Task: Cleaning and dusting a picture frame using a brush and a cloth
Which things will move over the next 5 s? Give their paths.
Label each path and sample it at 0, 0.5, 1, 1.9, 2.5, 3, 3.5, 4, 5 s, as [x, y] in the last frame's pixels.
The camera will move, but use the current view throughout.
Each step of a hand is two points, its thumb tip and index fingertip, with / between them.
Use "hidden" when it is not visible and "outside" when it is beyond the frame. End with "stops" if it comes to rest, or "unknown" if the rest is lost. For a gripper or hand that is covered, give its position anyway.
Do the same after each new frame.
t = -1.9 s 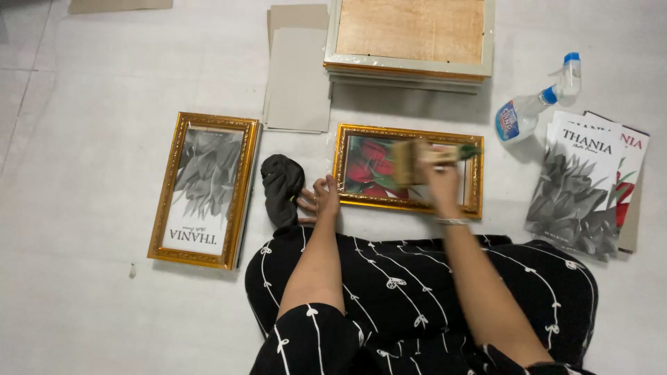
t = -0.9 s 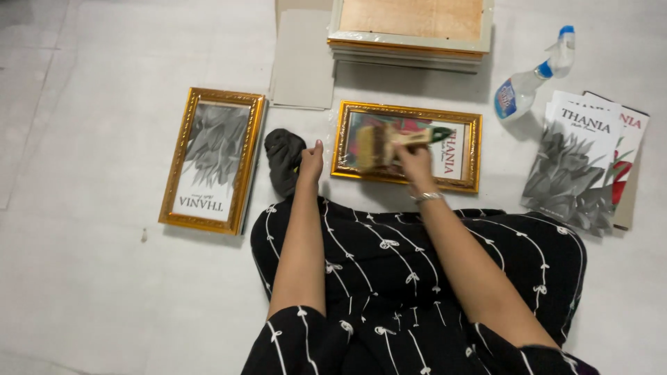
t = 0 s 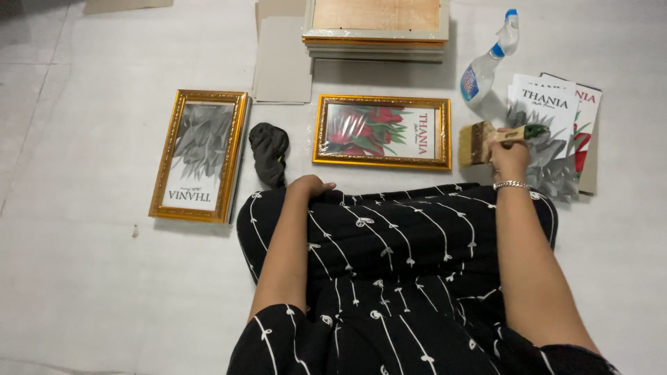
wide wooden-handled paintbrush: [494, 140] [494, 128] [496, 134] [447, 117] [417, 130] [378, 139] [353, 125] [350, 99] [444, 105]
left hand: [334, 186]/[317, 193] [313, 163]/[311, 164] [339, 172]/[327, 172] [343, 186]/[333, 190] [333, 182]/[315, 182] [322, 149]/[314, 156] [319, 146]/[318, 153] [306, 143]/[318, 152] [305, 143]/[318, 153]
right hand: [488, 139]/[501, 135] [491, 128]/[501, 118] [491, 132]/[505, 127] [448, 119]/[452, 115] [417, 123]/[421, 120] [375, 135]/[380, 133] [351, 124]/[353, 120] [351, 102]/[353, 86] [445, 107]/[449, 107]

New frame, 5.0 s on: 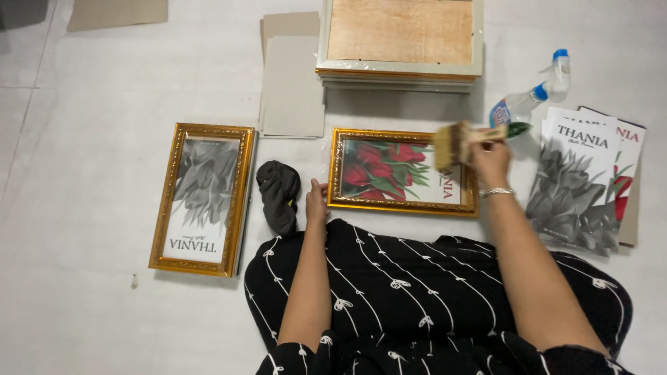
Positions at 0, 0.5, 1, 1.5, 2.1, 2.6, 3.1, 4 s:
wide wooden-handled paintbrush: [469, 141] [413, 160] [359, 163] [487, 171] [345, 185] [502, 176] [517, 173] [513, 181]
clear spray bottle with blue nozzle: [523, 105] [523, 105] [523, 105] [523, 105] [523, 105] [523, 105] [523, 105] [536, 114]
left hand: [315, 179]/[329, 186] [314, 177]/[328, 185] [310, 176]/[328, 182] [308, 176]/[324, 182] [298, 175]/[316, 179] [309, 174]/[323, 181] [306, 181]/[322, 184] [310, 181]/[326, 186]
right hand: [471, 143]/[474, 142] [417, 173]/[406, 155] [354, 165]/[361, 166] [484, 175]/[492, 178] [338, 189]/[343, 176] [496, 179]/[500, 168] [519, 191]/[497, 175] [553, 79]/[574, 82]

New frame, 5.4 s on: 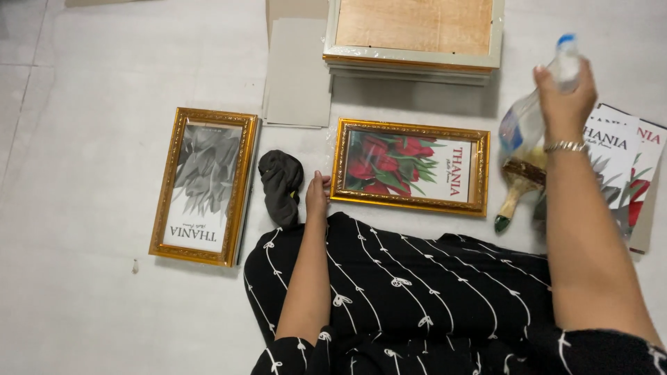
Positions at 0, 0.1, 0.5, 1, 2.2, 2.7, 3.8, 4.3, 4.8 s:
clear spray bottle with blue nozzle: [534, 112] [541, 99] [516, 94] stops
dark gray cloth: [280, 184] [280, 184] [280, 184] [288, 174] [411, 151] [386, 160] [369, 189] [421, 169] [387, 159]
left hand: [315, 174]/[329, 179] [316, 174]/[329, 179] [326, 181]/[325, 183] [296, 192]/[282, 183] [333, 176]/[303, 170] [326, 177]/[306, 170] stops
right hand: [540, 70]/[561, 56] [553, 62]/[578, 47] [527, 103]/[577, 80] [467, 156]/[471, 144] [413, 169]/[414, 145] [389, 179]/[385, 152] [377, 209]/[360, 187] [428, 186]/[420, 175] [383, 177]/[383, 152]

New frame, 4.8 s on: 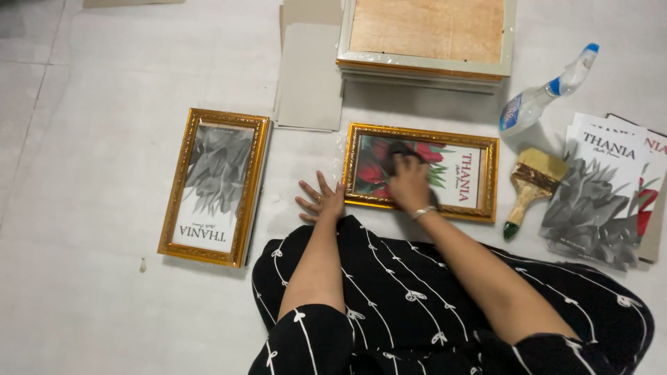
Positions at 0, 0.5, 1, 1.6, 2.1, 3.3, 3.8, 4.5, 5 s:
dark gray cloth: [402, 161] [418, 139] [454, 138] [368, 143] [479, 154] [448, 167] [365, 178] [427, 192] [360, 187]
right hand: [395, 179]/[396, 155] [418, 156]/[407, 130] [449, 151]/[453, 133] [373, 163]/[362, 139] [469, 169]/[478, 148] [444, 187]/[443, 163] [377, 195]/[361, 179] [436, 210]/[419, 192] [357, 208]/[347, 193]

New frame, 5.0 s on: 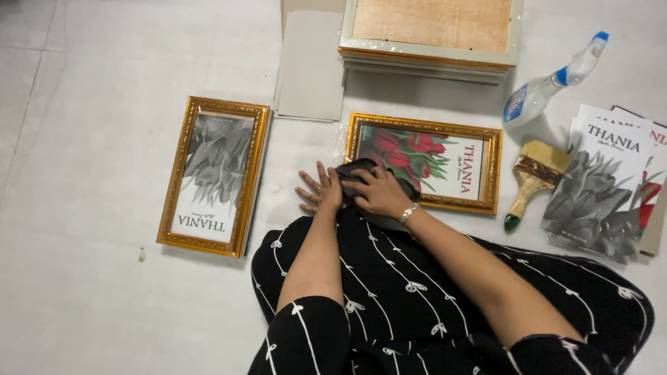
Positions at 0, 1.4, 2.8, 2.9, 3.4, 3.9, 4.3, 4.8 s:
dark gray cloth: [361, 178] [406, 175] [479, 152] [484, 150] [364, 149] [473, 145] [455, 138] [366, 131]
right hand: [358, 199]/[347, 184] [410, 194]/[395, 179] [481, 165]/[475, 150] [483, 163]/[481, 148] [358, 162]/[347, 144] [476, 159]/[464, 139] [449, 152]/[446, 131] [357, 143]/[351, 122]

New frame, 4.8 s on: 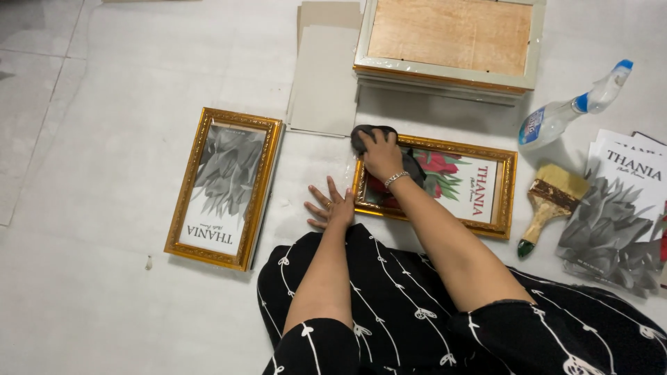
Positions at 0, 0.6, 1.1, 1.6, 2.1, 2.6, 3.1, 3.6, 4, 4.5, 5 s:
dark gray cloth: [376, 143] [504, 161] [395, 155] [442, 184] [412, 174] [404, 191] [456, 200] [363, 184] [441, 208] [448, 205] [368, 173]
right hand: [367, 154]/[361, 133] [502, 178]/[506, 157] [382, 171]/[388, 147] [457, 206]/[439, 185] [417, 195]/[406, 169] [417, 203]/[399, 190] [471, 218]/[448, 203] [363, 203]/[349, 188] [459, 220]/[436, 211] [456, 221]/[438, 205] [375, 179]/[359, 170]

